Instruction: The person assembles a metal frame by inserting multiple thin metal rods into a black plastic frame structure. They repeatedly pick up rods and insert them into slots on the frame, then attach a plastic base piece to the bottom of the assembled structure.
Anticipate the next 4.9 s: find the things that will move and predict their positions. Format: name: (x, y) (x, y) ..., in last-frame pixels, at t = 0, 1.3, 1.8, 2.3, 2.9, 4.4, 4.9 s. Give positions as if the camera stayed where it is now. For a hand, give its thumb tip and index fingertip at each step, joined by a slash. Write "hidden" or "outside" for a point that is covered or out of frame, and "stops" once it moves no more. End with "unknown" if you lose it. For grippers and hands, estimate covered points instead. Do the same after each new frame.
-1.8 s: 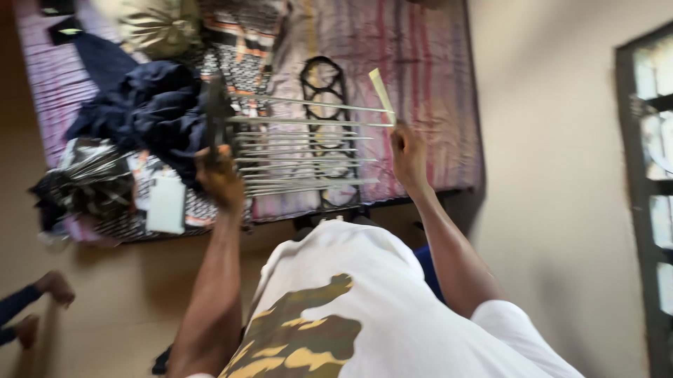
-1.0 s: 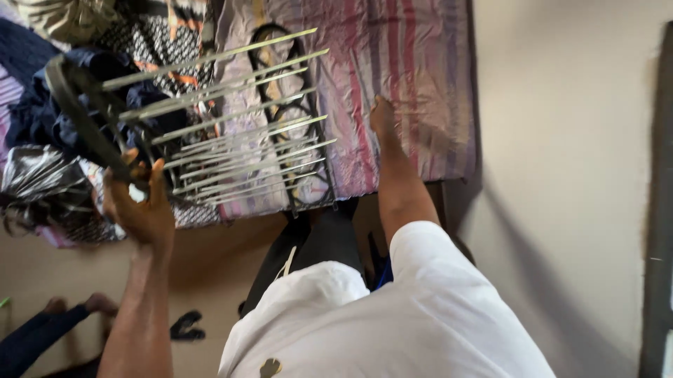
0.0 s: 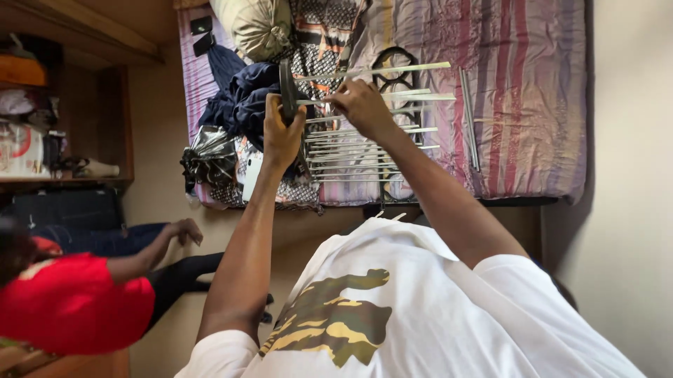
black plastic rack frame with rods: (294, 110) (302, 94) (306, 98) (302, 98) (295, 103) (308, 111) (309, 112)
thin metal rod: (376, 99) (390, 128) (401, 135) (416, 136) (507, 126) hidden hidden
left hand: (305, 108)/(294, 105) (292, 82)/(292, 85) (293, 89)/(293, 92) (290, 89)/(292, 93) (278, 109)/(274, 114) (302, 119)/(295, 116) (301, 109)/(296, 115)
right hand: (329, 109)/(325, 98) (345, 107)/(339, 101) (344, 113)/(339, 113) (359, 118)/(350, 115) (504, 106)/(505, 96) (380, 119)/(370, 122) (378, 125)/(372, 124)

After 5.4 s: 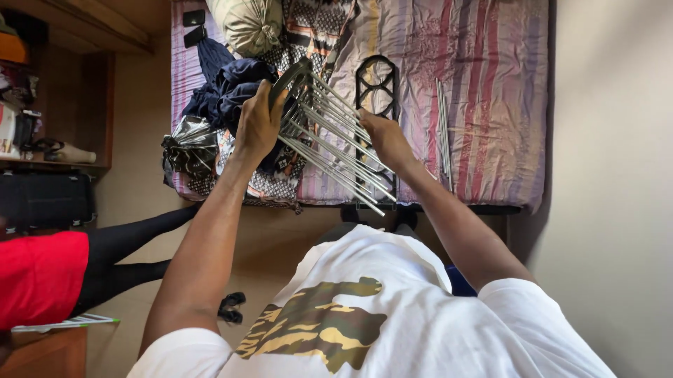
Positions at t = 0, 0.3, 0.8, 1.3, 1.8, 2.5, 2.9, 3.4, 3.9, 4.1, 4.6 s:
black plastic rack frame with rods: (291, 94) (294, 96) (277, 99) (274, 88) (285, 86) (253, 142) (246, 147) (222, 151) (248, 121) (243, 117) (240, 120)
thin metal rod: (376, 128) (379, 134) (439, 107) (450, 143) (444, 121) hidden hidden hidden hidden hidden hidden
thin metal rod: hidden hidden hidden hidden hidden (344, 184) (335, 189) (320, 189) (310, 189) (306, 191) (313, 185)
left hand: (282, 94)/(276, 98) (283, 97)/(277, 97) (273, 88)/(269, 84) (253, 91)/(247, 95) (275, 79)/(268, 82) (261, 143)/(260, 136) (258, 154)/(256, 132) (251, 168)/(222, 141) (247, 155)/(245, 139) (245, 146)/(249, 136) (243, 141)/(249, 134)
right hand: (363, 121)/(358, 118) (368, 123)/(357, 124) (438, 128)/(438, 118) (449, 147)/(452, 140) (448, 140)/(447, 136) (330, 191)/(323, 174) (320, 194)/(318, 181) (298, 191)/(299, 185) (289, 183)/(278, 170) (281, 184)/(277, 172) (285, 179)/(286, 169)

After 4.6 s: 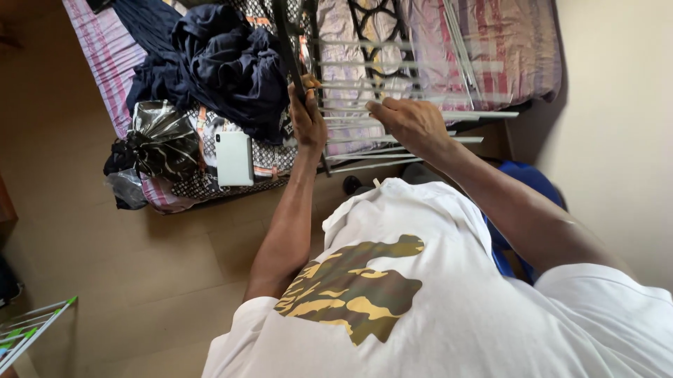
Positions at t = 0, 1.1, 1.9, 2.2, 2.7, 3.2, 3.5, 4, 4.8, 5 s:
black plastic rack frame with rods: (300, 65) (343, 29) (363, 0) (355, 24) (340, 15) (343, 18) (364, 33) (361, 34) (372, 36) (367, 31)
thin metal rod: (419, 112) (504, 57) (467, 53) (461, 51) stops
thin metal rod: hidden hidden hidden hidden (439, 44) (446, 68) (440, 84) (433, 86) (449, 72) (458, 50)
left hand: (308, 90)/(313, 80) (334, 31)/(339, 33) (379, 29)/(368, 30) (367, 46)/(356, 34) (348, 45)/(343, 35) (346, 46)/(347, 38) (355, 57)/(354, 44) (352, 55)/(354, 42) (370, 47)/(371, 40) (367, 37)/(368, 30)
right hand: (378, 118)/(372, 107) (463, 82)/(447, 62) (457, 67)/(457, 56) (457, 46)/(456, 41) (431, 69)/(416, 57) (439, 93)/(426, 77) (435, 102)/(421, 105) (426, 103)/(411, 101) (447, 90)/(427, 91) (450, 77)/(439, 60)

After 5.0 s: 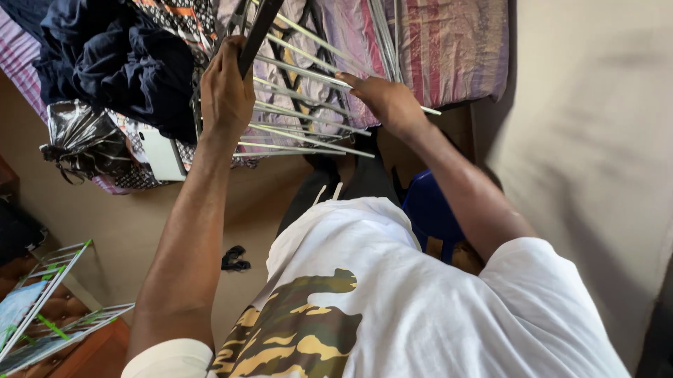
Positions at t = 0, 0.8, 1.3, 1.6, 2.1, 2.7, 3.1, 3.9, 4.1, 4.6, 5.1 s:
black plastic rack frame with rods: (244, 47) (192, 33) (207, 43) (237, 30) (256, 31) (262, 26) (272, 26) (235, 24) (229, 22) (253, 30) (248, 46)
thin metal rod: (349, 84) (431, 48) (407, 37) (407, 37) (407, 37) (407, 37) (407, 37) (407, 37) (407, 37) hidden hidden
thin metal rod: hidden hidden hidden (329, 55) (344, 76) (341, 88) (365, 75) (340, 92) (411, 89) (411, 28) (412, 43)
thin metal rod: hidden (294, 28) (302, 24) (328, 33) (348, 57) (348, 57) (365, 60) (286, 32) (294, 23) (320, 42) (300, 38)
left hand: (245, 55)/(245, 46) (199, 49)/(197, 45) (215, 54)/(207, 47) (241, 57)/(232, 44) (252, 58)/(250, 51) (262, 56)/(258, 49) (265, 64)/(259, 51) (246, 55)/(231, 47) (243, 58)/(226, 50) (254, 69)/(246, 60) (252, 79)/(245, 65)
right hand: (359, 97)/(345, 75) (427, 52)/(429, 29) (413, 33)/(417, 5) (321, 61)/(312, 46) (315, 63)/(308, 52) (314, 73)/(306, 55) (335, 69)/(323, 44) (323, 74)/(308, 71) (391, 64)/(379, 52) (415, 37)/(419, 13) (347, 62)/(345, 43)

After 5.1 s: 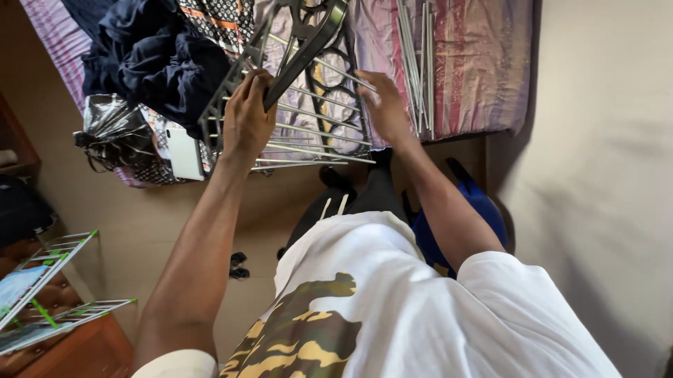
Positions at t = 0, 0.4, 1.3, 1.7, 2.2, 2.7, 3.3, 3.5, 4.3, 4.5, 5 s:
black plastic rack frame with rods: (276, 65) (265, 60) (231, 64) (220, 63) (228, 55) (224, 51) (220, 53) (218, 53) (216, 85) (220, 90) (178, 102)
thin metal rod: (324, 63) (349, 89) (345, 86) (355, 76) (358, 79) (356, 77) (346, 71) (336, 77) (429, 94) (435, 76) hidden
left hand: (274, 95)/(270, 82) (261, 91)/(255, 86) (244, 91)/(230, 92) (240, 92)/(227, 87) (244, 86)/(229, 84) (238, 83)/(226, 80) (217, 77)/(214, 68) (218, 80)/(213, 69) (215, 89)/(216, 89) (221, 90)/(221, 88) (192, 93)/(184, 92)
right hand: (365, 89)/(365, 71) (328, 71)/(315, 65) (318, 73)/(324, 83) (318, 74)/(328, 77) (323, 73)/(332, 74) (325, 71)/(330, 72) (323, 62)/(320, 66) (324, 66)/(317, 73) (423, 77)/(433, 60) (427, 63)/(437, 44) (289, 151)/(285, 127)

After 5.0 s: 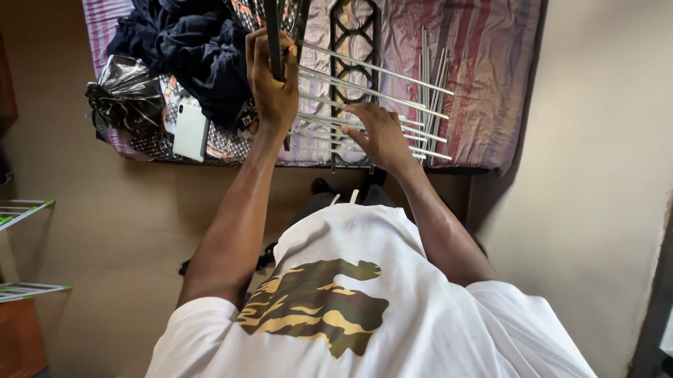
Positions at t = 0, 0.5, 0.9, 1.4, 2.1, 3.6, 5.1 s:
black plastic rack frame with rods: (282, 53) (245, 94) (244, 93) (239, 91) (294, 92) (287, 118) (271, 124)
thin metal rod: hidden (369, 120) (342, 130) (331, 154) (374, 162) (448, 133) hidden
thin metal rod: hidden hidden hidden hidden hidden (360, 111) (357, 133)
left hand: (297, 49)/(291, 45) (267, 51)/outside (249, 118)/(236, 94) (242, 121)/(243, 114) (289, 115)/(292, 115) (290, 131)/(286, 120) (266, 127)/(268, 112)
right hand: (347, 128)/(350, 106) (337, 121)/(344, 113) (310, 131)/(318, 122) (306, 151)/(307, 139) (347, 150)/(347, 143) (451, 112)/(451, 105) (322, 128)/(330, 133)

